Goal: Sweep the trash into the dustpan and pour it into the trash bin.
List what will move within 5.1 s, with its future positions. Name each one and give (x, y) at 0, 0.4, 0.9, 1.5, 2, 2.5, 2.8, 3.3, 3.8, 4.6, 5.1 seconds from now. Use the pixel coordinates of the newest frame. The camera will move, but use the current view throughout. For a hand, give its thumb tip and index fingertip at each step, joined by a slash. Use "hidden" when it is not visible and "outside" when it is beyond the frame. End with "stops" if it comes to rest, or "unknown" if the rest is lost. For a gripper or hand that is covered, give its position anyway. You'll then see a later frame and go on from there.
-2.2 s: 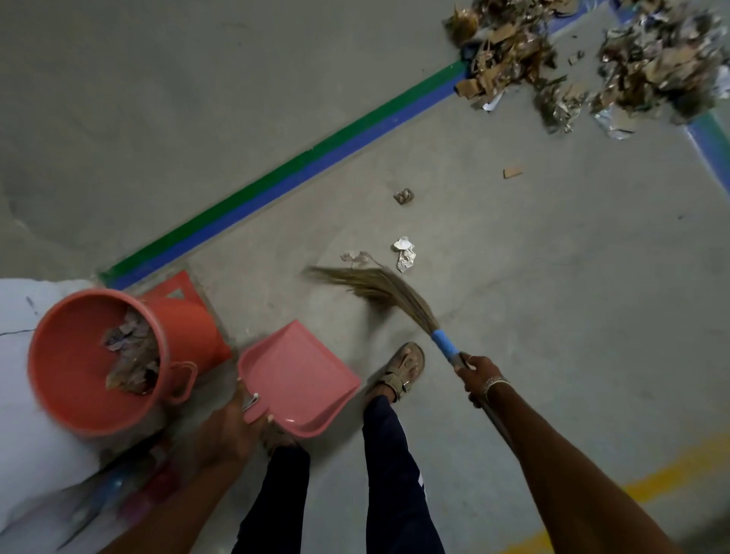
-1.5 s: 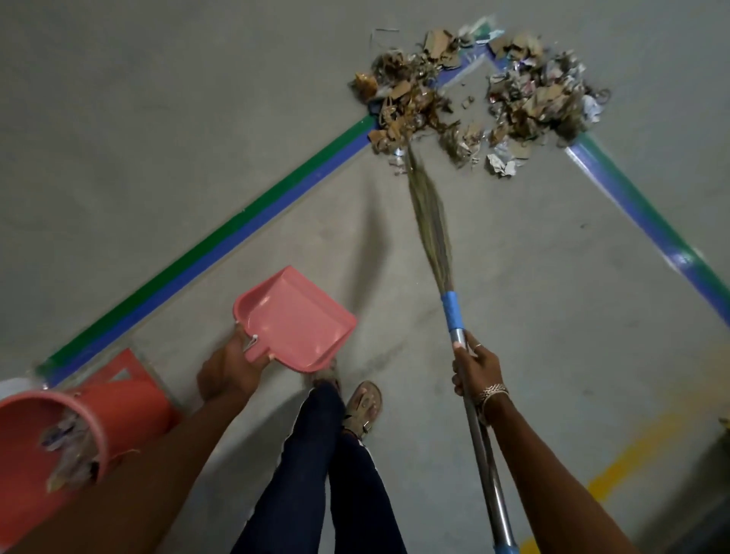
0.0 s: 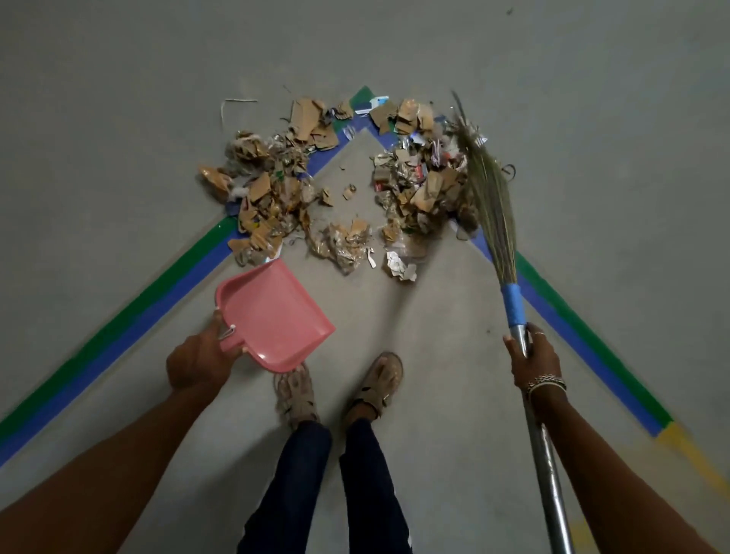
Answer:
pink plastic dustpan: (273, 316) (308, 276) (319, 263) (318, 266) (313, 268) (265, 287) (190, 325) outside outside outside outside
grass broom with blue and steel handle: (511, 288) (464, 291) (424, 324) (417, 314) (407, 329) (402, 365) (391, 421) outside outside outside outside
pile of cardboard and paper scraps: (348, 183) (348, 183) (363, 179) (362, 166) stops
bunch of cardboard scraps and plastic wrappers: (405, 206) (405, 206) (337, 245) (328, 255) (317, 264) (264, 283) (183, 323) outside outside outside hidden
left hand: (246, 344)/(218, 314) (287, 296)/(269, 273) (300, 278)/(281, 259) (300, 283)/(282, 265) (296, 292)/(273, 266) (246, 321)/(209, 295) (156, 383)/(101, 340) outside outside outside outside
right hand: (504, 335)/(521, 326) (466, 333)/(478, 319) (438, 373)/(442, 351) (445, 354)/(445, 332) (430, 373)/(430, 346) (432, 407)/(430, 381) (439, 485)/(435, 444) outside outside outside outside

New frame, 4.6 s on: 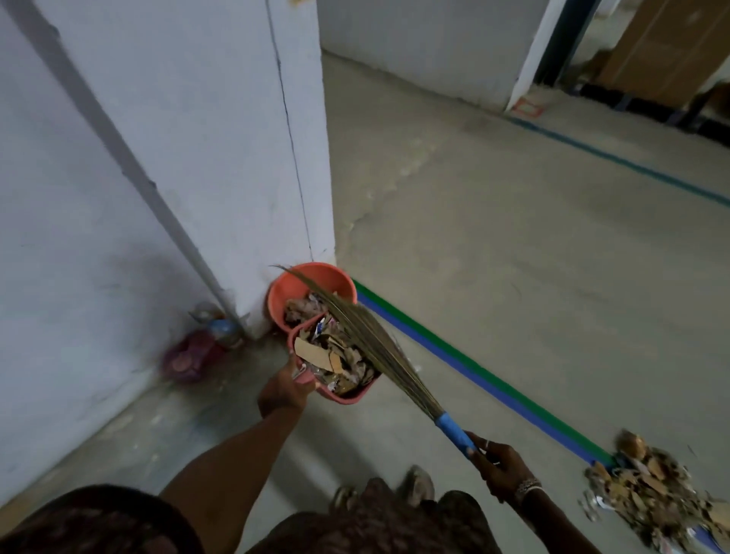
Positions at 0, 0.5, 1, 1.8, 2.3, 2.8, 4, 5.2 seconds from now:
pink plastic dustpan: (333, 359) (290, 301) (281, 276) (276, 272) (279, 263) (312, 256) (556, 399) (687, 524)
grass broom with blue and steel handle: (440, 418) (376, 346) (348, 316) (334, 323) (337, 332) (360, 352) outside outside
bunch of cardboard scraps and plastic wrappers: (335, 356) (289, 288) (279, 257) (296, 246) (296, 246) hidden hidden hidden
left hand: (319, 381)/(299, 357) (272, 314)/(262, 301) (258, 277)/(252, 277) (258, 258)/(255, 264) (253, 262)/(250, 263) (295, 257)/(295, 243) (528, 381)/(539, 361) (673, 501)/(657, 466)
right hand: (469, 453)/(465, 434) (398, 371)/(396, 355) (359, 338)/(363, 327) (336, 349)/(347, 335) (331, 358)/(349, 345) (351, 382)/(371, 371) outside outside

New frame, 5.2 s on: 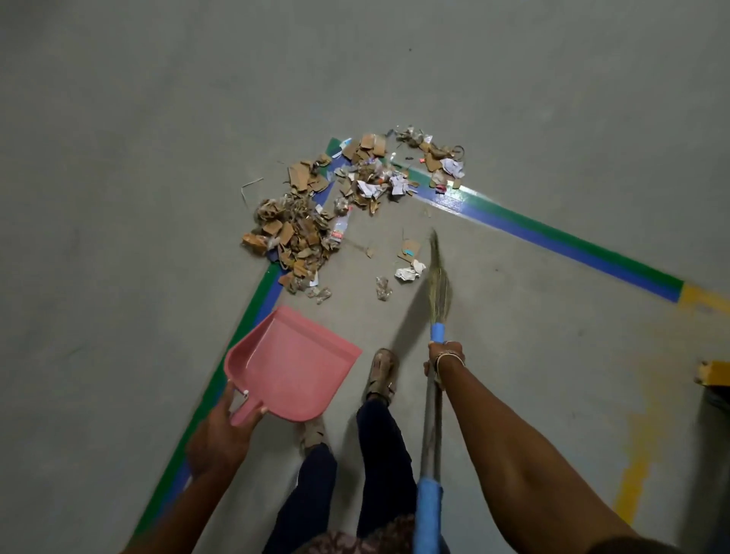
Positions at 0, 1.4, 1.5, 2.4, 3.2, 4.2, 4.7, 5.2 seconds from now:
pink plastic dustpan: (292, 364) (278, 315) (268, 316) (274, 302) (285, 284) (280, 289) (213, 290) (126, 365)
grass broom with blue and steel handle: (438, 327) (401, 278) (406, 275) (378, 230) (380, 289) (374, 296) (331, 286) (294, 307)
bunch of cardboard scraps with blue tag: (294, 236) (294, 236) (294, 236) (294, 236) (287, 279) (284, 293) (230, 286) (164, 331)
left hand: (267, 403)/(235, 388) (261, 347)/(229, 338) (252, 345)/(222, 336) (265, 322)/(250, 314) (279, 299)/(258, 294) (273, 304)/(253, 302) (209, 316)/(187, 319) (129, 403)/(92, 407)
right hand: (431, 348)/(434, 352) (413, 307)/(417, 298) (421, 306)/(428, 295) (391, 250)/(395, 240) (400, 306)/(390, 293) (398, 311)/(391, 294) (348, 305)/(352, 286) (316, 312)/(322, 300)

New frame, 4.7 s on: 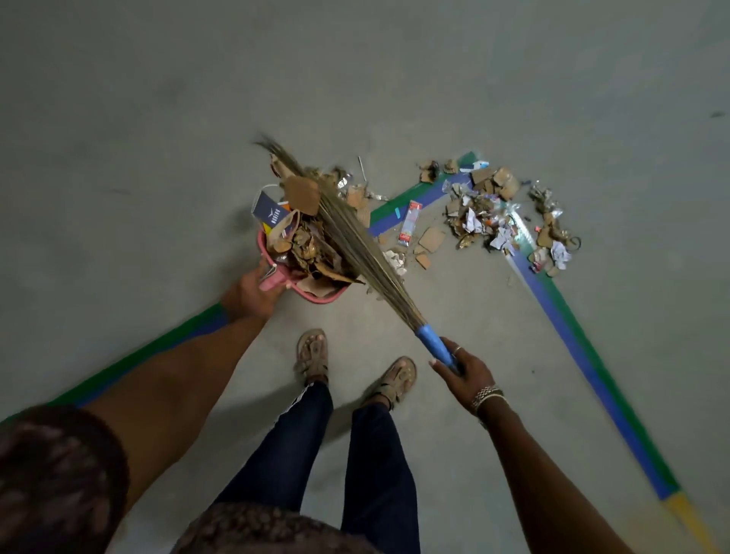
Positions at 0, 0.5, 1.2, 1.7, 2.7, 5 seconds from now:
pink plastic dustpan: (308, 256) (213, 315) (59, 541) outside outside outside
grass broom with blue and steel handle: (422, 329) (412, 366) (317, 440) outside outside outside
bunch of cardboard scraps with blue tag: (306, 240) (180, 315) outside outside outside outside
left hand: (292, 282)/(266, 266) (198, 359)/(154, 333) outside outside outside outside
right hand: (432, 363)/(440, 341) (440, 398)/(438, 373) (356, 453)/(365, 426) outside outside outside

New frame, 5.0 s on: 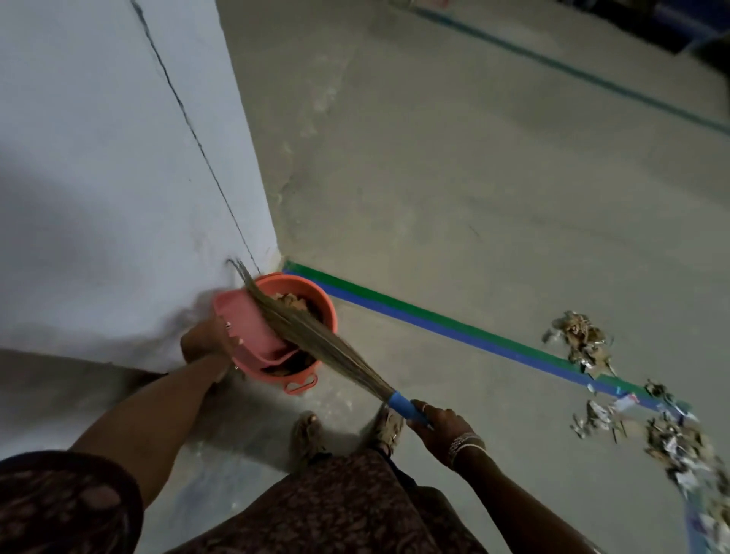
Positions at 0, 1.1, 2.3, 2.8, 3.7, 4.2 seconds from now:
pink plastic dustpan: (253, 329) (504, 348) (615, 302) (601, 314) (608, 316) (613, 310)
grass broom with blue and steel handle: (391, 397) (580, 461) (671, 374) (622, 360) (681, 359) (664, 376)
pile of cardboard and paper scraps: (662, 434) (662, 434) (662, 434) (662, 434) outside (729, 421)
left hand: (228, 317)/(222, 340) (482, 354)/(467, 330) (603, 296)/(588, 277) (594, 312)/(572, 298) (601, 312)/(591, 296) (606, 308)/(595, 291)
right hand: (410, 420)/(412, 396) (570, 501)/(581, 491) (673, 391)/(667, 399) (623, 368)/(617, 378) (670, 364)/(667, 369) (657, 380)/(654, 383)

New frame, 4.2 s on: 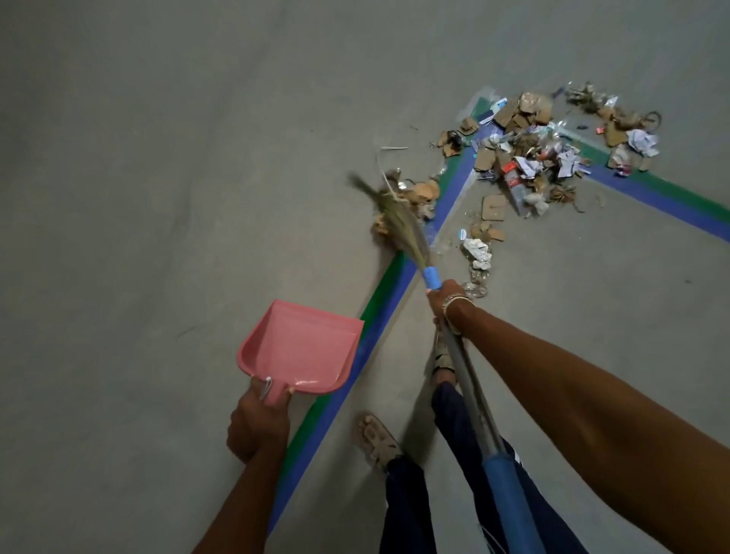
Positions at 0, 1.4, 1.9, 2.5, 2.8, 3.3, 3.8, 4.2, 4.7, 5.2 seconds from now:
pink plastic dustpan: (301, 347) (393, 336) (461, 316) (501, 249) (496, 236) (533, 219) (581, 235) (537, 238) (484, 233) (486, 228)
grass broom with blue and steel handle: (429, 271) (566, 365) (597, 342) (717, 276) outside outside outside outside (640, 216) (606, 274)
pile of cardboard and paper scraps: (519, 162) (525, 159) (514, 165) (533, 159) (531, 153) (531, 153) (574, 141) (585, 131) (534, 162) (479, 208)
left hand: (291, 388)/(259, 385) (376, 367)/(343, 351) (446, 339)/(408, 321) (481, 272)/(442, 256) (480, 251)/(446, 248) (524, 233)/(488, 227) (582, 255)/(546, 254) (535, 257)/(503, 258) (475, 253)/(453, 249) (482, 242)/(459, 230)
right hand: (432, 291)/(436, 295) (582, 405)/(584, 403) (615, 373)/(617, 371) outside outside outside outside outside (659, 240)/(660, 226) (629, 295)/(622, 281)

